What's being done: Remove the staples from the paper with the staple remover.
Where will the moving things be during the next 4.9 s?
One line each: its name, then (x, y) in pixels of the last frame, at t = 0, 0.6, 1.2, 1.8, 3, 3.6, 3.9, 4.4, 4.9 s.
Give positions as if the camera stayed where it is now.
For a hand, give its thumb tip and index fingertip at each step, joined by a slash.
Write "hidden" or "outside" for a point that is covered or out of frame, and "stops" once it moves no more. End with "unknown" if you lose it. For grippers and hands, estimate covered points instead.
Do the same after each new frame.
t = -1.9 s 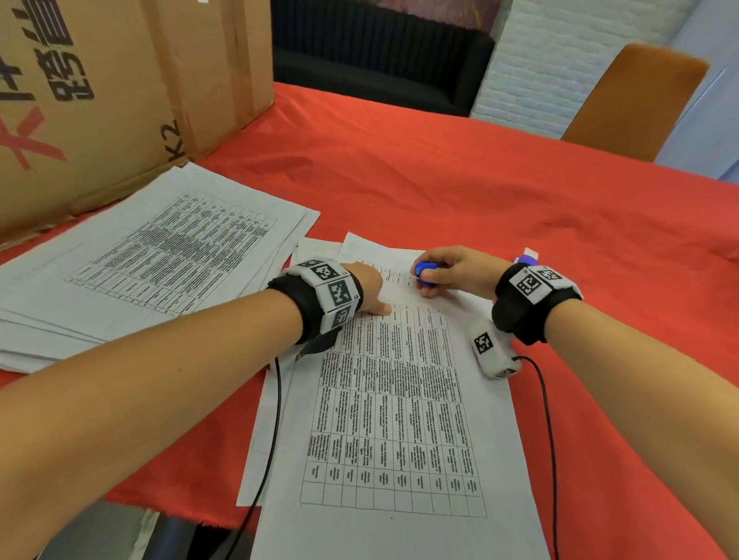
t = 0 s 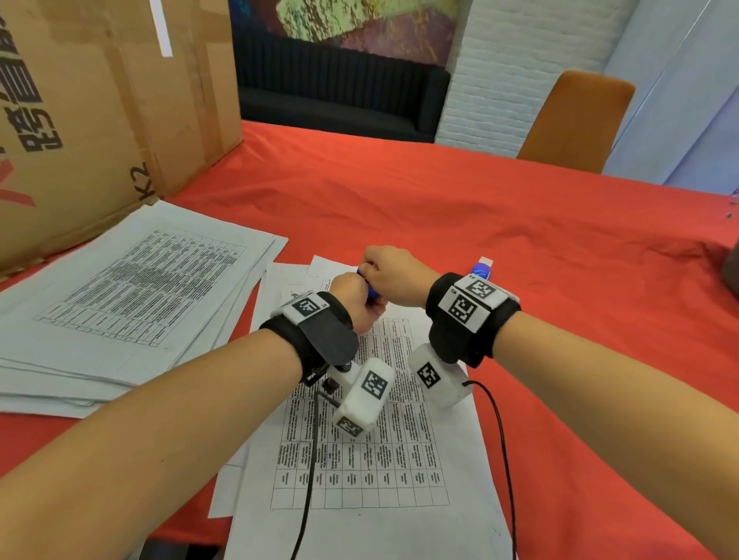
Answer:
blue staple remover: (369, 288) (379, 276) (403, 277) (400, 293) (402, 293) (365, 276) (286, 252) (314, 305) (361, 280)
left hand: (365, 285)/(372, 280) (373, 277)/(378, 269) (398, 261)/(393, 297) (384, 310)/(370, 305) (391, 314)/(364, 307) (377, 285)/(383, 286) (292, 296)/(283, 293) outside (107, 514)/(76, 525)
right hand: (369, 264)/(368, 276) (360, 281)/(355, 264) (400, 252)/(399, 267) (399, 307)/(389, 284) (404, 299)/(396, 298) (368, 284)/(357, 270) (305, 252)/(308, 240) (366, 266)/(354, 279) (406, 257)/(379, 266)

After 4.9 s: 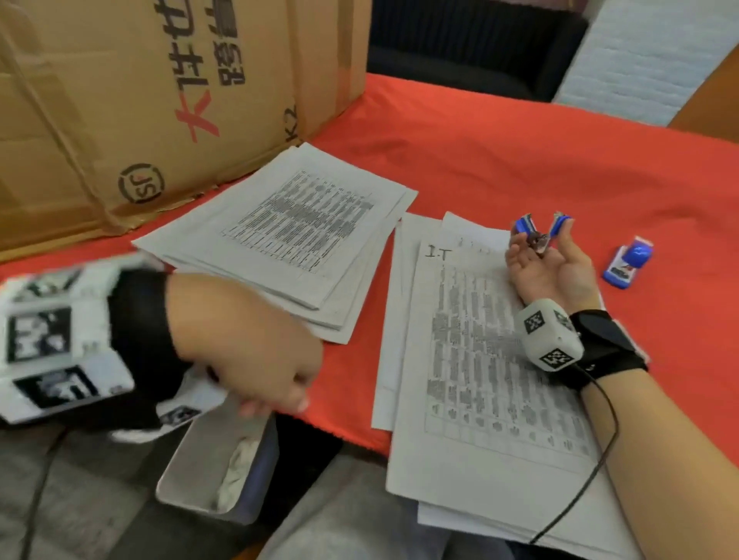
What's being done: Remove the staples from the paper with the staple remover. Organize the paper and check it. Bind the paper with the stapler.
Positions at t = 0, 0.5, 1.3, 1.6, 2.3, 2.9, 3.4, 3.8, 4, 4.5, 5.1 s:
blue staple remover: (540, 232) (576, 241) (637, 296) (719, 314) stops
blue and white stapler: (627, 262) (627, 262) (627, 262) (627, 262) (627, 262) (627, 262) (627, 262) (630, 266) (630, 246) (671, 83) (644, 64)
printed sheets marked I.T: (502, 364) (502, 364) (486, 314) (524, 224) (581, 114) (601, 120) (561, 127) (495, 270) (498, 281) (506, 282) (521, 285)
left hand: (305, 398)/(276, 402) (484, 256)/(454, 251) (435, 236)/(446, 229) (470, 142)/(475, 122) (485, 39)/(484, 29) (514, 24)/outside (475, 81)/(481, 87) (465, 178)/(466, 197) (470, 196)/(471, 209) (493, 190)/(490, 194) (507, 189)/(504, 193)
right hand: (568, 219)/(526, 227) (581, 231)/(539, 238) (606, 296)/(630, 305) (622, 237)/(637, 230) (629, 89)/(615, 73) (638, 84)/(628, 69) (576, 189)/(566, 173) (603, 241)/(621, 253) (613, 240)/(615, 240) (608, 87)/(616, 88) (593, 63)/(584, 106)

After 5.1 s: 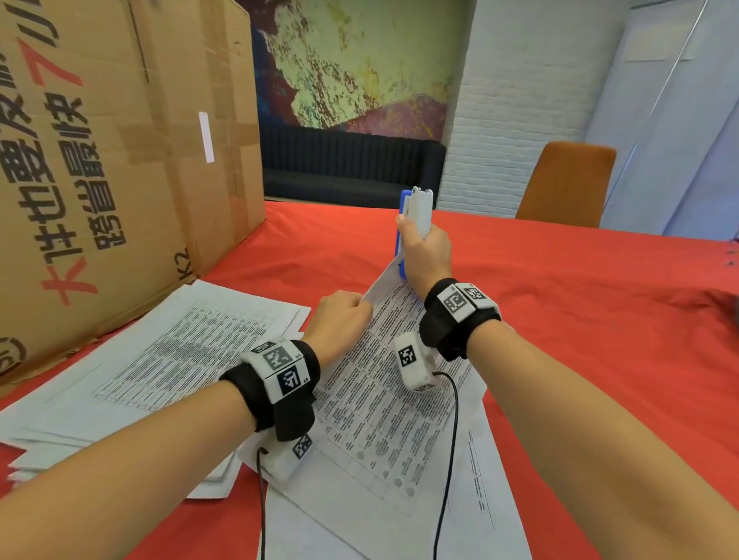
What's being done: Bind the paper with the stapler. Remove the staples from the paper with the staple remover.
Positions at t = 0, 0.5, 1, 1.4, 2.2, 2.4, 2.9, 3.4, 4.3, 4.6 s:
blue staple remover: (519, 397) (519, 397) (519, 397) (485, 376) (428, 341) (357, 353) (309, 371) (303, 377) (325, 363) (334, 360)
blue and white stapler: (413, 229) (491, 330) (495, 341) stops
printed sheets marked I.T: (381, 398) (199, 341) (167, 352) stops
printed sheets with tables: (462, 502) (462, 502) (462, 502) (378, 465) (355, 469) (352, 474) (342, 474) (339, 472) (359, 482) (363, 480)
left hand: (363, 311)/(356, 317) (189, 266)/(186, 273) (356, 339)/(347, 334) (348, 358)/(340, 344) (320, 376)/(330, 373) (320, 376)/(329, 371) (316, 378)/(326, 375) (299, 380)/(318, 373) (326, 391)/(328, 374) (326, 390)/(326, 377)
right hand: (401, 215)/(404, 243) (477, 320)/(484, 330) (424, 365)/(433, 348) (444, 329)/(441, 319) (424, 346)/(443, 343) (367, 361)/(366, 349) (332, 378)/(318, 359) (327, 378)/(322, 370) (339, 369)/(337, 366) (348, 360)/(341, 363)

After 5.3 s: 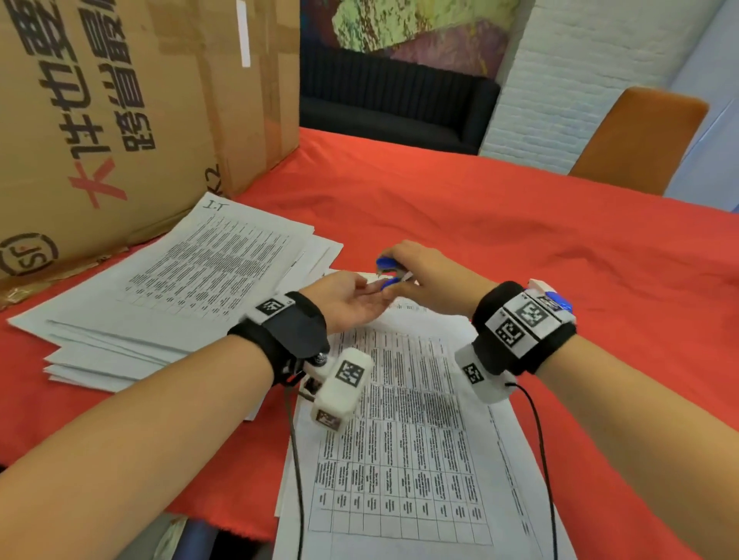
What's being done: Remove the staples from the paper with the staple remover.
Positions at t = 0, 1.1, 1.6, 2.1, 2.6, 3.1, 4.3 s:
blue staple remover: (391, 272) (398, 321) (411, 309) (418, 309) (419, 308) (451, 268) (404, 314)
left hand: (366, 284)/(385, 283) (399, 333)/(376, 320) (403, 334)/(377, 315) (401, 334)/(377, 315) (401, 336)/(375, 317) (402, 335)/(373, 323) (407, 333)/(385, 312)
right hand: (383, 285)/(379, 258) (401, 323)/(394, 317) (407, 319)/(402, 315) (415, 312)/(408, 313) (418, 309)/(409, 311) (447, 266)/(439, 268) (405, 326)/(403, 313)

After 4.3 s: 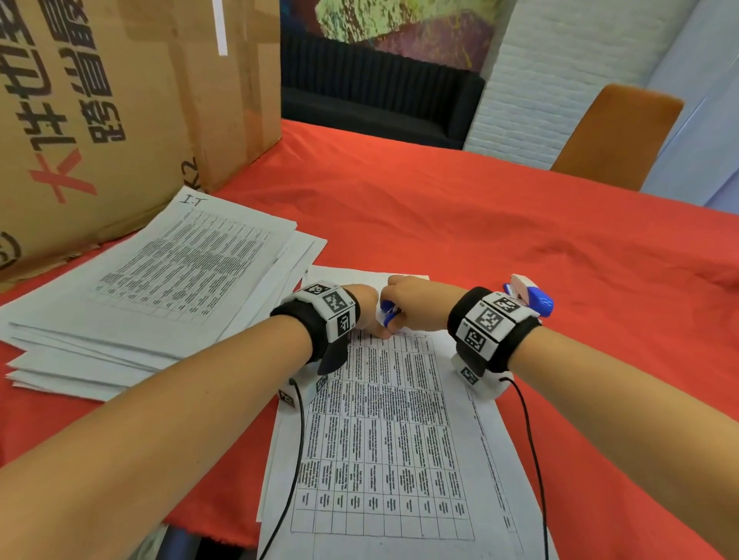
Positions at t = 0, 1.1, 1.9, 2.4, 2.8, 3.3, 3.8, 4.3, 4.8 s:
blue staple remover: (388, 311) (447, 294) (426, 311) (433, 303) (439, 300) (482, 269) (326, 324) (267, 337) (299, 314)
left hand: (391, 330)/(369, 308) (399, 298)/(397, 309) (411, 326)/(390, 313) (411, 330)/(387, 316) (413, 326)/(389, 315) (411, 309)/(392, 322) (343, 289)/(357, 289) (10, 538)/outside outside/(60, 559)
right hand: (388, 323)/(386, 309) (431, 306)/(424, 289) (422, 325)/(412, 312) (424, 318)/(418, 310) (432, 307)/(420, 309) (464, 274)/(447, 275) (351, 290)/(341, 271) (384, 261)/(363, 273) (395, 259)/(373, 270)

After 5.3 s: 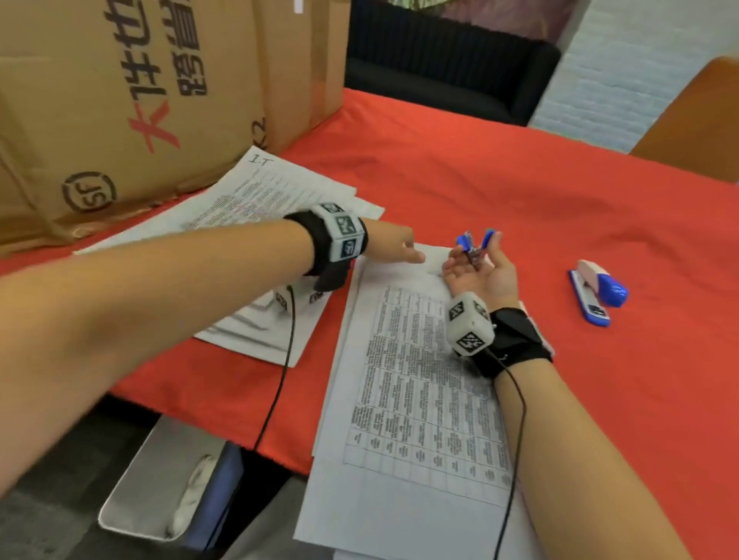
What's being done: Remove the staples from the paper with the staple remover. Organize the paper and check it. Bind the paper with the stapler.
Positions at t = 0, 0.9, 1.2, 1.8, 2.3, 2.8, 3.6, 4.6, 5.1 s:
blue staple remover: (476, 247) (568, 259) (666, 312) stops
blue and white stapler: (597, 291) (597, 291) (597, 291) hidden hidden hidden (647, 185) (617, 129) (601, 93)
printed sheets with tables: (427, 387) (437, 383) (426, 286) (502, 146) (516, 143) (509, 151) (460, 316) (466, 299) (484, 317)
left hand: (426, 258)/(403, 261) (383, 309)/(392, 299) (383, 202)/(390, 184) (423, 19)/(416, 19) (427, 56)/(432, 35) (421, 113)/(428, 124) (431, 218)/(423, 223) (439, 199)/(437, 209) (474, 204)/(461, 220)
right hand: (492, 230)/(465, 239) (493, 252)/(492, 260) (540, 290)/(574, 258) (556, 122)/(552, 98) (552, 137)/(548, 119) (518, 200)/(519, 182) (611, 203)/(627, 202) (576, 127)/(576, 128) (557, 82)/(548, 131)

